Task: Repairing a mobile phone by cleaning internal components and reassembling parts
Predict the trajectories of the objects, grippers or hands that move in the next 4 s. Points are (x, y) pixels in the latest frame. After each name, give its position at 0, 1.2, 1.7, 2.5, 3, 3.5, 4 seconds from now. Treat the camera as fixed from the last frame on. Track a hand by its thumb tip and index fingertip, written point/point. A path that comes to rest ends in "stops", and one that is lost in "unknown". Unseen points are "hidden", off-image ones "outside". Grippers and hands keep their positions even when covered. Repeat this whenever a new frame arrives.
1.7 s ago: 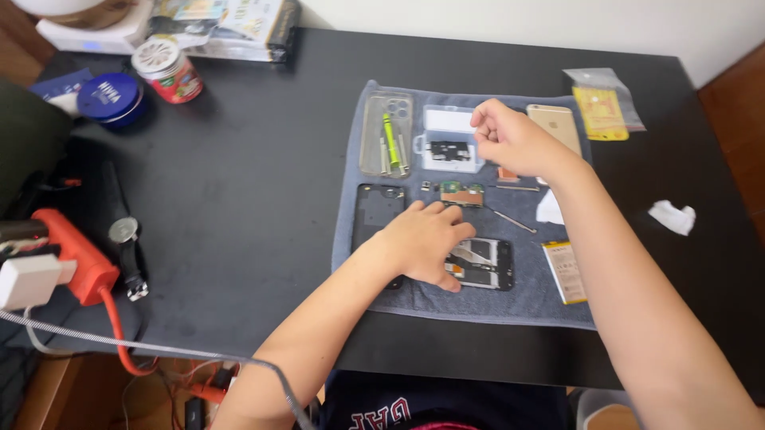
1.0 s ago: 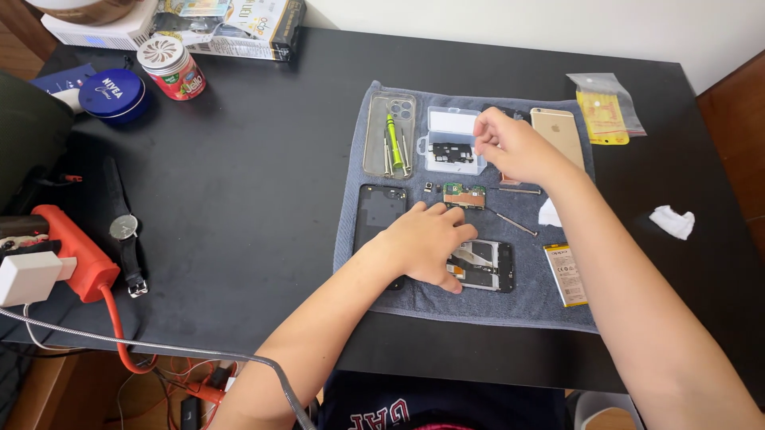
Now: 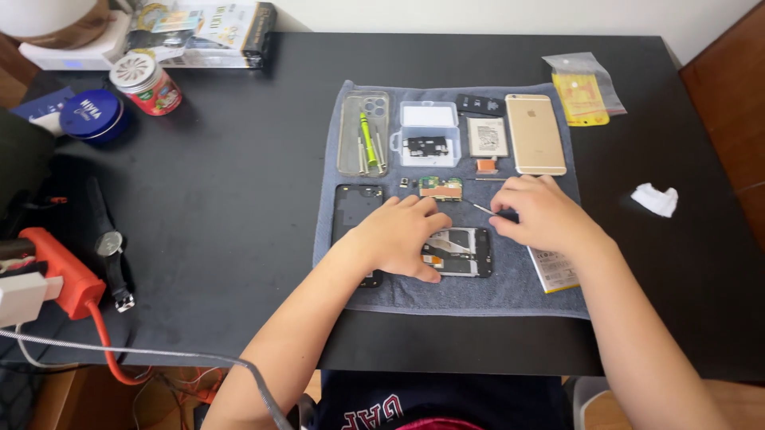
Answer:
left hand: (436, 282)/(438, 233) (448, 211)/(443, 214) (442, 207)/(438, 207) (466, 230)/(454, 229) (448, 223)/(436, 227) (442, 225)/(433, 227) (460, 278)/(450, 230)
right hand: (492, 222)/(498, 217) (488, 215)/(490, 216) (494, 210)/(488, 205) (496, 205)/(496, 204) (500, 204)/(491, 192) (504, 209)/(498, 198) (503, 207)/(500, 199)

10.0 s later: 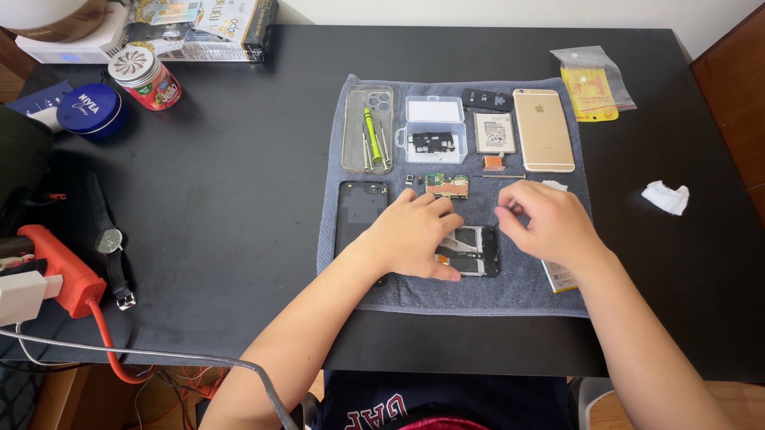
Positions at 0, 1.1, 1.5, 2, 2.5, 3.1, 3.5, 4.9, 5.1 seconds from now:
thin silver precision screwdriver: (506, 211) (505, 211) (505, 214) (504, 213) (505, 214) (521, 216) (508, 214) stops
right hand: (499, 208)/(499, 206) (498, 203)/(496, 200) (503, 210)/(493, 202) (506, 202)/(497, 199) (510, 213)/(492, 199) (524, 205)/(511, 198) (511, 206)/(500, 205) stops

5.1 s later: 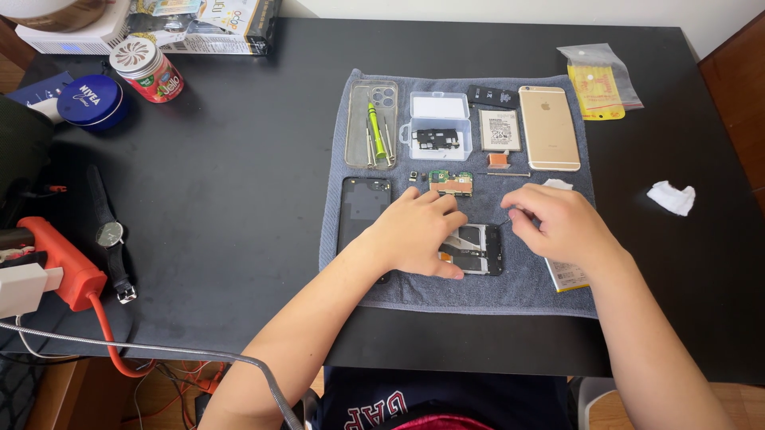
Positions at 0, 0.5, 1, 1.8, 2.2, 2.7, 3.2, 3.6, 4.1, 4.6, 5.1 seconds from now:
thin silver precision screwdriver: (513, 214) (512, 216) (511, 216) (513, 215) (512, 213) (511, 203) (496, 196) stops
right hand: (516, 209)/(502, 207) (517, 213)/(503, 210) (518, 211)/(502, 208) (514, 210)/(502, 204) (514, 207)/(505, 203) (520, 212)/(518, 208) (504, 228)/(495, 225) (503, 232)/(496, 232) (499, 231)/(497, 231) (498, 227)/(492, 224) (497, 232)/(491, 225)

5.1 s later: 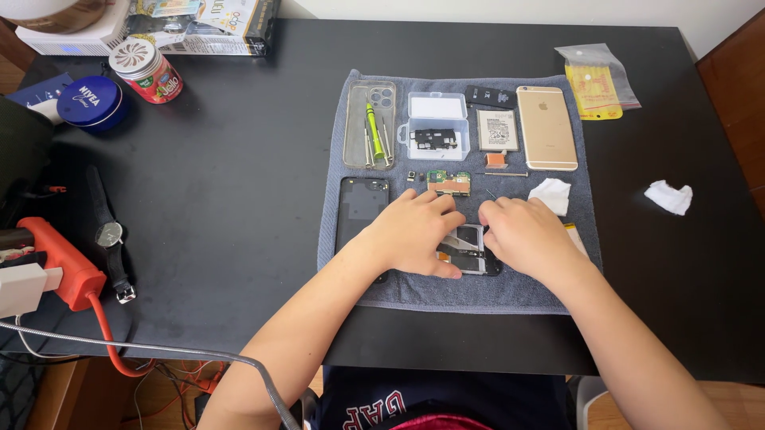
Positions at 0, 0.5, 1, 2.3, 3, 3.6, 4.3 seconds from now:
thin silver precision screwdriver: (493, 196) (493, 196) (493, 196) (493, 196) (493, 196) (529, 205) (537, 175)
opened phone chassis with exposed internals: (448, 250) (448, 250) (448, 250) (448, 250) (448, 250) (468, 245) (453, 232)
left hand: (461, 276)/(451, 231) (462, 276)/(451, 231) (461, 277)/(451, 232) (505, 281)/(505, 236) (491, 275)/(498, 229) (482, 277)/(468, 222) (457, 263)/(464, 210)
right hand: (494, 232)/(489, 225) (495, 231)/(492, 225) (493, 233)/(491, 227) (506, 152)/(508, 143) (547, 178)/(542, 169) (524, 212)/(532, 208) (551, 177)/(543, 179)

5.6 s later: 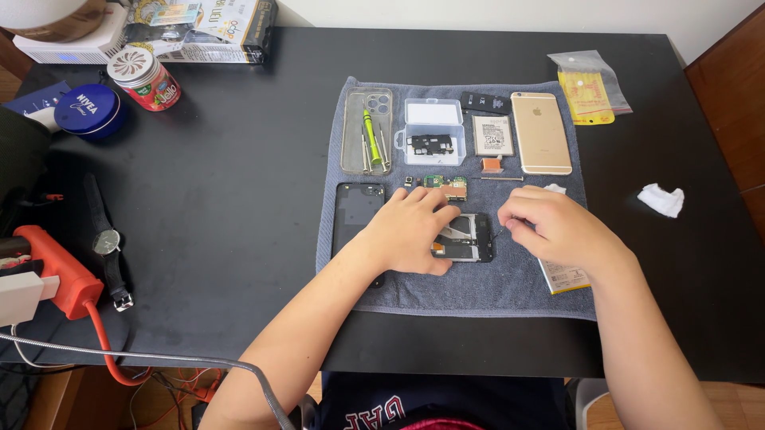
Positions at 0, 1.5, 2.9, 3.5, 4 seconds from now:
right hand: (508, 221)/(513, 233) (501, 222)/(498, 235) (501, 226)/(494, 233) stops

